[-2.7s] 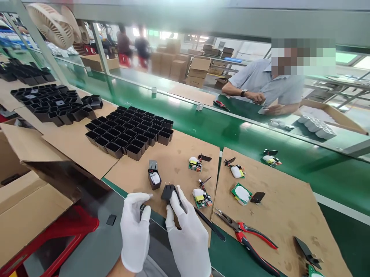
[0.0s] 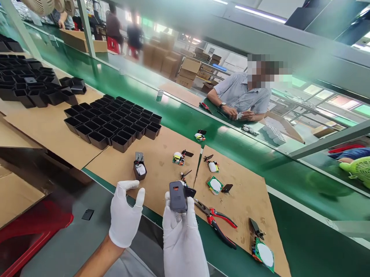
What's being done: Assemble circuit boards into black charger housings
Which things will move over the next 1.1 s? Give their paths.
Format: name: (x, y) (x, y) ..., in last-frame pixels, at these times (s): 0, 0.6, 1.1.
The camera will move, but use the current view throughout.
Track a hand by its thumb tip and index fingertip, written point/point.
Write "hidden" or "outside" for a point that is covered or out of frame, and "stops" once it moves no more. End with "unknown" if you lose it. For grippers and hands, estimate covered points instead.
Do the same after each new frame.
black charger housing: (178, 197) (158, 197) (158, 195)
left hand: (140, 187)/(136, 186) (160, 199)/(159, 187) (159, 193)/(157, 183)
right hand: (185, 205)/(173, 193) (156, 192)/(169, 183) (162, 195)/(162, 189)

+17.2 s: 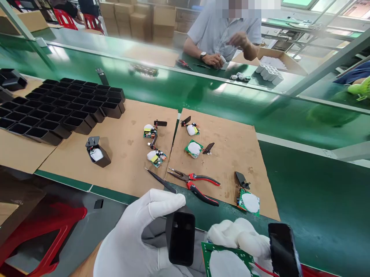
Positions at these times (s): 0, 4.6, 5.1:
black charger housing: (181, 237) (175, 253) (174, 252)
left hand: (180, 240)/(181, 202) (191, 261)/(189, 218) outside/(190, 217)

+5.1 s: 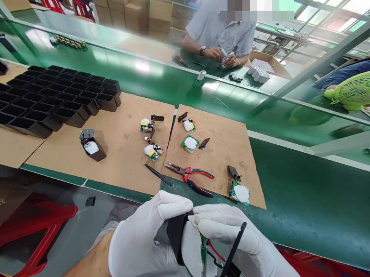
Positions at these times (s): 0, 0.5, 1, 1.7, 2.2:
black charger housing: (176, 238) (176, 237) (177, 234) (179, 222) (167, 203)
green circuit board with wired black plug cap: hidden hidden (188, 239) (184, 222) (173, 203)
left hand: (196, 263)/(192, 205) (192, 251)/(191, 205) (191, 245)/(197, 209) (189, 226)/(188, 192) (166, 203)/(168, 179)

